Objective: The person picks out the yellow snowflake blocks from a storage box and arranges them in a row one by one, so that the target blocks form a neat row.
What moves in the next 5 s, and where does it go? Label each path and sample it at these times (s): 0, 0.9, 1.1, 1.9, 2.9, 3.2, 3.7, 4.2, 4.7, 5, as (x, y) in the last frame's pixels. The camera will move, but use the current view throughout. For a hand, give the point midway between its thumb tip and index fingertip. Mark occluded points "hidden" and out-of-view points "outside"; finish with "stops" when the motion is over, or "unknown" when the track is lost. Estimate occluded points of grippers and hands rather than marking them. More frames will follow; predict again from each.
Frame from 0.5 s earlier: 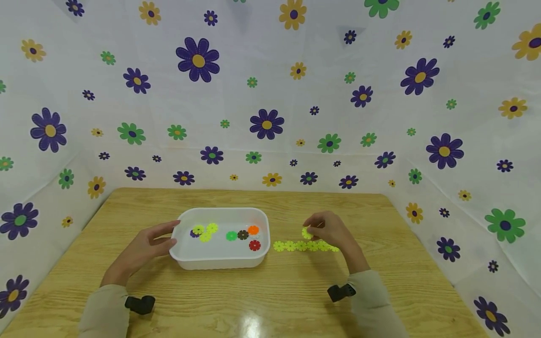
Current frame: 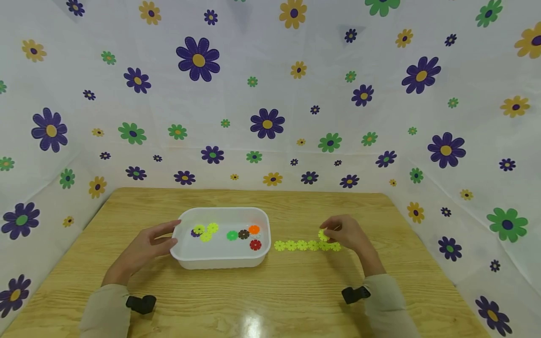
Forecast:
yellow snowflake block: (324, 235) (337, 239) (338, 240) (345, 241) (346, 246) stops
right hand: (323, 229) (336, 233) (338, 233) (345, 235) (345, 239) (345, 240) (345, 240) (346, 239) (340, 233) (325, 228)

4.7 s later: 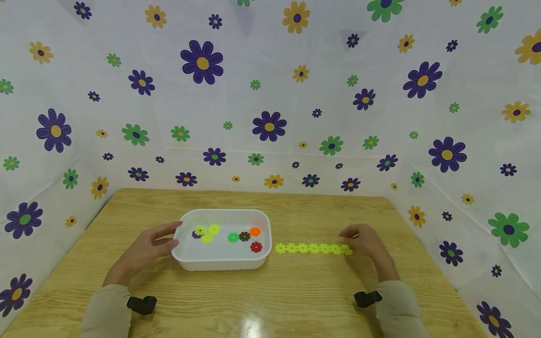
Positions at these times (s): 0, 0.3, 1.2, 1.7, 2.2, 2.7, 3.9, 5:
yellow snowflake block: (207, 238) (207, 238) (207, 238) (207, 238) (207, 238) (205, 245) (208, 254) (262, 230)
right hand: (341, 236) (325, 231) (256, 221) (235, 227) (214, 235) (210, 241) (212, 254) (263, 225)

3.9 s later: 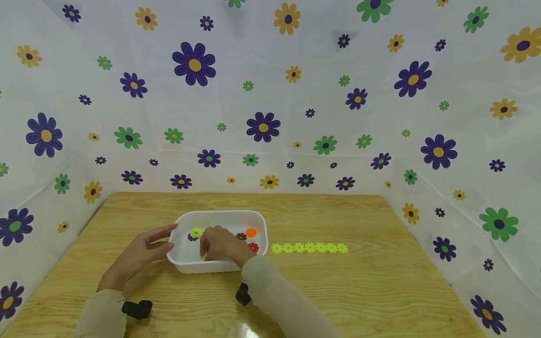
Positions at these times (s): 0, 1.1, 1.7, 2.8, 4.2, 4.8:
yellow snowflake block: (205, 256) (258, 230) (298, 234) (351, 243) (352, 247) (353, 247)
right hand: (208, 256) (258, 226) (298, 228) (351, 237) stops

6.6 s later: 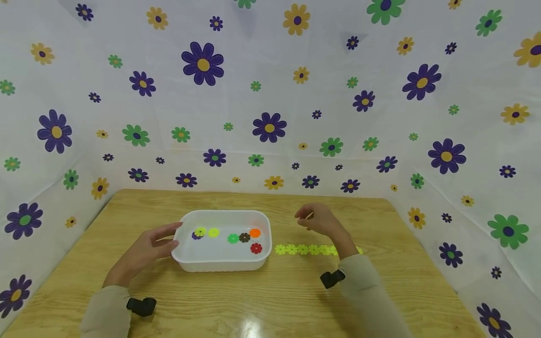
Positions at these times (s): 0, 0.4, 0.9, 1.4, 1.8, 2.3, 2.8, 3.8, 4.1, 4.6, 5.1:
yellow snowflake block: (214, 232) (214, 232) (214, 232) (213, 233) (216, 245) (220, 244) (244, 236) (308, 233) (326, 235) (350, 241) (365, 246)
right hand: (299, 218) (265, 217) (230, 227) (214, 235) (219, 241) (221, 241) (244, 232) (308, 227) (325, 230) (348, 236) (364, 240)

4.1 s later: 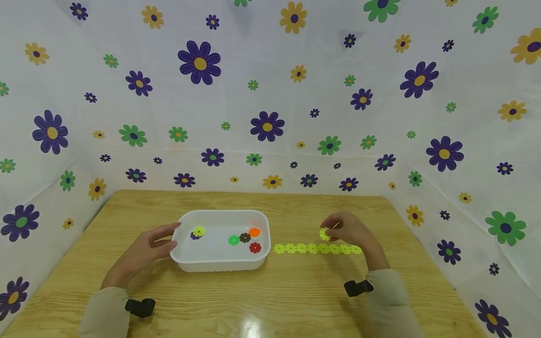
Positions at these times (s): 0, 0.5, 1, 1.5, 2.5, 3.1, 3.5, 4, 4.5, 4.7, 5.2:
yellow snowflake block: (325, 234) (349, 239) (364, 244) (367, 248) stops
right hand: (323, 229) (347, 234) (363, 238) (367, 242) (365, 241) (348, 225) (302, 216) (256, 219) (218, 227) (209, 229) (200, 234)

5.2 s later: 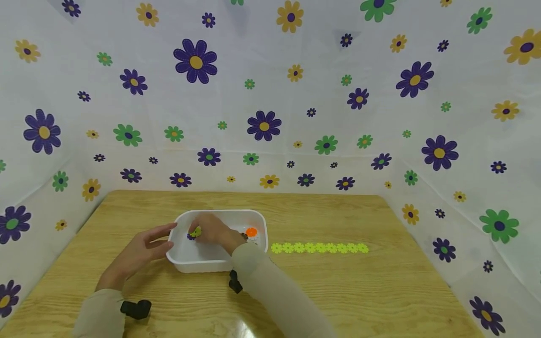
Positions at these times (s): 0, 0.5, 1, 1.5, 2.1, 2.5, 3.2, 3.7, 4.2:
yellow snowflake block: (195, 232) (198, 238) (205, 244) (218, 239) (236, 234) (256, 230) (289, 229) (311, 230) (327, 231)
right hand: (197, 234) (200, 236) (207, 238) (220, 232) (238, 228) (257, 224) (290, 223) (311, 224) (327, 226)

